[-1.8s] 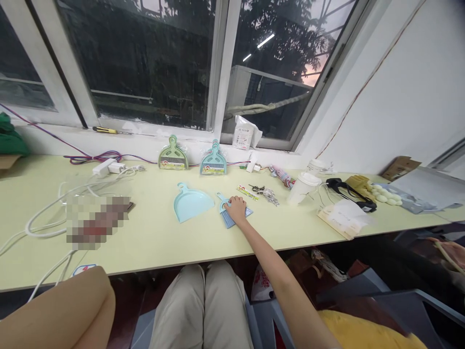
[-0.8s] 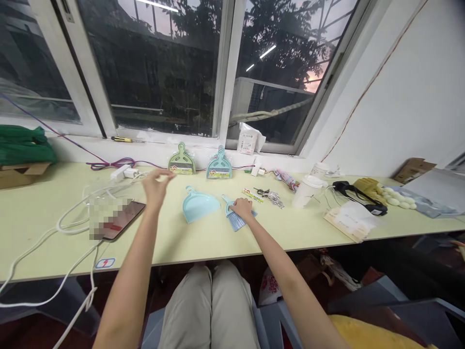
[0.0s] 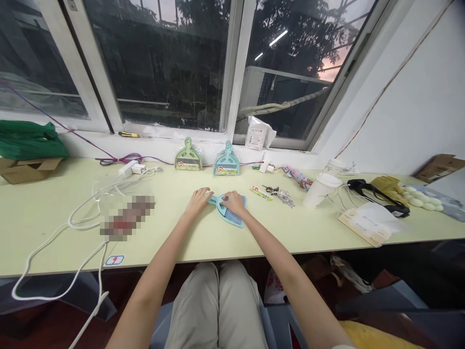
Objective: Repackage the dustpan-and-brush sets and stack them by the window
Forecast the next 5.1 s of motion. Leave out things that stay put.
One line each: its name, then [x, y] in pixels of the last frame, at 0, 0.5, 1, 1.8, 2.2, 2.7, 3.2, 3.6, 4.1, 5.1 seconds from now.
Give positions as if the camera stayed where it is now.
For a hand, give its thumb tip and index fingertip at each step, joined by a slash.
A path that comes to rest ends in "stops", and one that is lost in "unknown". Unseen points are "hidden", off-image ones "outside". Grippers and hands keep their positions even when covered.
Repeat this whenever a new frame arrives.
light blue dustpan: [229, 207] [227, 208] [231, 193] [219, 187] [220, 188] [218, 189] [224, 188] [223, 185] [230, 189] [232, 184]
light blue hand brush: [228, 211] [227, 212] [227, 200] [221, 191] [221, 193] [220, 192] [225, 192] [224, 188] [231, 191] [233, 186]
colourful label card: [262, 193] [262, 193] [262, 193] [239, 192] [242, 193] [243, 193] [232, 192] [230, 192] [236, 193] [238, 188]
left hand: [207, 202]/[214, 195] [211, 207]/[215, 206] [229, 196]/[226, 192] [216, 189]/[214, 187] [216, 189]/[214, 187] [215, 189]/[213, 185] [225, 188]/[223, 186] [228, 192]/[222, 186] [216, 188]/[210, 184] [159, 186]/[158, 185]
right hand: [222, 203]/[223, 201] [219, 206]/[220, 204] [231, 188]/[231, 186] [242, 195]/[241, 192] [245, 193]/[245, 192] [242, 195]/[242, 192] [234, 190]/[233, 185] [229, 192]/[231, 184] [236, 193]/[238, 191] [237, 190]/[240, 188]

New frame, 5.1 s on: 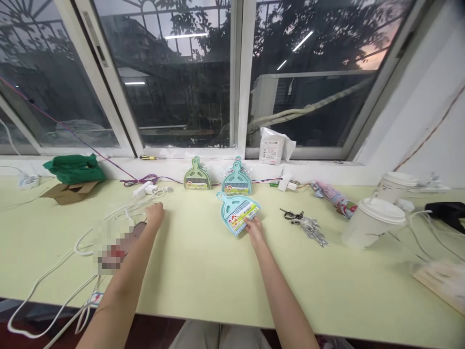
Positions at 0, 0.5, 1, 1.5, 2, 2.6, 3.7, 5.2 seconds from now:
light blue dustpan: [237, 210] [241, 212] [244, 214] [236, 219] [233, 224] [230, 218] [246, 210] [239, 217]
light blue hand brush: [238, 212] [242, 214] [244, 216] [237, 220] [234, 225] [232, 219] [248, 212] [240, 219]
colourful label card: [243, 216] [248, 218] [250, 219] [244, 222] [240, 225] [236, 223] [250, 217] [241, 227]
clear plastic bag: [127, 217] [210, 217] [215, 215] [199, 215] [198, 217] [216, 204] [244, 208] [239, 219]
left hand: [161, 210]/[162, 208] [198, 219]/[203, 213] [207, 225]/[211, 220] [206, 216]/[205, 217] [208, 213]/[210, 213] [209, 206]/[205, 205] [243, 225]/[243, 217] [232, 227]/[229, 212]
right hand: [242, 218]/[247, 215] [246, 217]/[250, 215] [247, 217]/[252, 215] [246, 223]/[248, 218] [240, 225]/[243, 221] [236, 223]/[240, 221] [251, 218]/[255, 216] [254, 224]/[257, 215]

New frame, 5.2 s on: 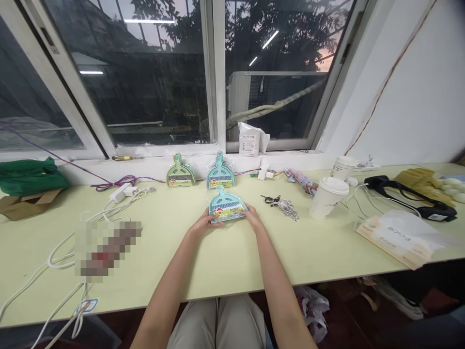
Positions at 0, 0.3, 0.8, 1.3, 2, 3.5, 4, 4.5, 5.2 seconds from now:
light blue dustpan: [226, 205] [234, 199] [225, 193] [218, 173] stops
light blue hand brush: [227, 207] [234, 201] [225, 196] [218, 176] [220, 176] stops
colourful label card: [228, 213] [234, 208] [225, 201] [219, 182] [220, 183] stops
clear plastic bag: [226, 206] [234, 200] [225, 194] [218, 174] stops
light green dustpan: [180, 173] [180, 173] [180, 173] [180, 173] [180, 173] [183, 175] [200, 193] [217, 196] [223, 201]
green brush with grey bristles: [180, 176] [180, 176] [180, 176] [180, 176] [180, 176] [183, 179] [202, 195] [219, 198] [224, 204]
colourful label card: [180, 182] [180, 182] [180, 182] [180, 182] [180, 182] [184, 185] [204, 200] [222, 204] [227, 209]
clear plastic bag: [180, 174] [180, 174] [180, 174] [180, 174] [180, 174] [183, 176] [201, 195] [218, 198] [223, 204]
left hand: [220, 215]/[216, 203] [227, 222]/[225, 205] [213, 203]/[211, 197] [210, 183]/[203, 176] [211, 181]/[204, 178] [175, 183]/[171, 183] [191, 198]/[190, 197] [210, 203]/[206, 200] [207, 200]/[210, 200]
right hand: [240, 210]/[241, 202] [244, 207]/[249, 202] [236, 201]/[241, 196] [230, 181]/[233, 171] [229, 178]/[238, 170] [216, 220]/[213, 214] [221, 212]/[219, 201] [229, 205]/[227, 210] [230, 209]/[234, 204]

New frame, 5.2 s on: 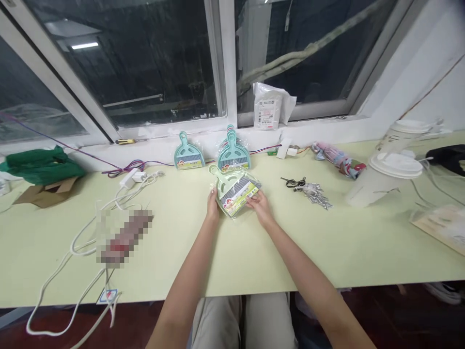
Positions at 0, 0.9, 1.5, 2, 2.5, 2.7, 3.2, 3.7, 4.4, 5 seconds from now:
light green dustpan: [235, 188] [229, 194] [237, 190] [237, 182] [224, 196] [233, 199] [242, 200] [216, 192] [226, 201] [251, 206]
green brush with grey bristles: [236, 190] [231, 196] [239, 191] [238, 183] [226, 200] [234, 203] [241, 205] [261, 202] [270, 207] [254, 210]
colourful label card: [239, 197] [236, 201] [246, 196] [243, 190] [283, 181] [288, 180] stops
clear plastic bag: [234, 190] [222, 196] [182, 200] [141, 203] stops
left hand: [216, 186]/[219, 185] [196, 179]/[192, 176] unknown
right hand: [243, 196]/[248, 189] [241, 196]/[242, 190] [249, 193]/[249, 188] [248, 189]/[249, 185] [273, 180]/[269, 186] [256, 186]/[252, 189] [248, 189]/[246, 190] [263, 185]/[262, 189] [261, 197]/[263, 193] [247, 199]/[248, 198]

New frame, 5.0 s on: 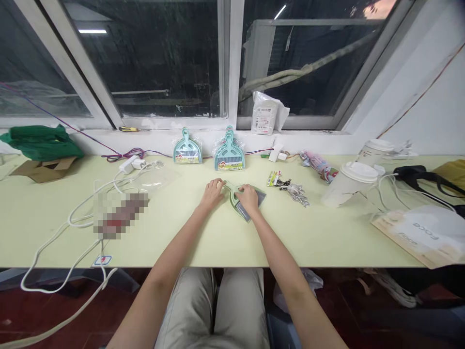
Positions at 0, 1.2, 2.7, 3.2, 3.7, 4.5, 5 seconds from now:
light green dustpan: [240, 199] [225, 187] [224, 181] [227, 182] [230, 183] [217, 194] [225, 183]
green brush with grey bristles: [243, 203] [227, 190] [227, 183] [230, 184] [232, 184] [219, 194] [226, 185]
colourful label card: [274, 179] [269, 178] [230, 186] [233, 187] [235, 187] [221, 196] [224, 189]
clear plastic bag: [154, 179] [154, 179] [154, 179] [154, 179] [155, 183] [177, 182] [168, 173]
left hand: [220, 193]/[226, 185] [227, 187]/[224, 183] [221, 184]/[218, 179] [226, 189]/[223, 179] [172, 185]/[171, 186] [185, 186]/[189, 185] [211, 184]/[208, 176]
right hand: [238, 193]/[239, 192] [258, 185]/[259, 178] [224, 192]/[223, 182] [235, 187]/[239, 183] [237, 188]/[242, 184] [226, 195]/[229, 189] [227, 191]/[233, 187]

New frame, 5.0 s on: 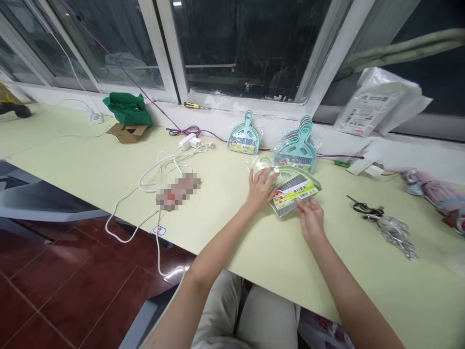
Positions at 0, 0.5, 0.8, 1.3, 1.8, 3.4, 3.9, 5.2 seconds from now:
light green dustpan: [292, 187] [292, 183] [300, 179] [306, 179] [281, 181] [291, 186] [298, 182] [295, 151]
green brush with grey bristles: [293, 189] [293, 187] [302, 183] [306, 183] [282, 185] [291, 190] [297, 187] [294, 156]
colourful label card: [295, 196] [296, 194] [304, 192] [308, 191] [284, 192] [290, 198] [294, 195] [291, 163]
clear plastic bag: [267, 172] [279, 173] [291, 174] [299, 176] [281, 183] [275, 180] [293, 180] [306, 148]
left hand: [278, 185]/[275, 174] [280, 184]/[278, 180] [293, 193]/[294, 189] [298, 199]/[299, 193] [275, 187]/[269, 181] [279, 200]/[273, 175] [279, 197]/[282, 193] [277, 160]/[273, 150]
right hand: [296, 199]/[301, 194] [296, 197]/[300, 196] [302, 196]/[309, 194] [306, 196]/[314, 195] [306, 197]/[305, 198] [305, 201]/[308, 196] [308, 200]/[312, 195] [307, 167]/[319, 152]

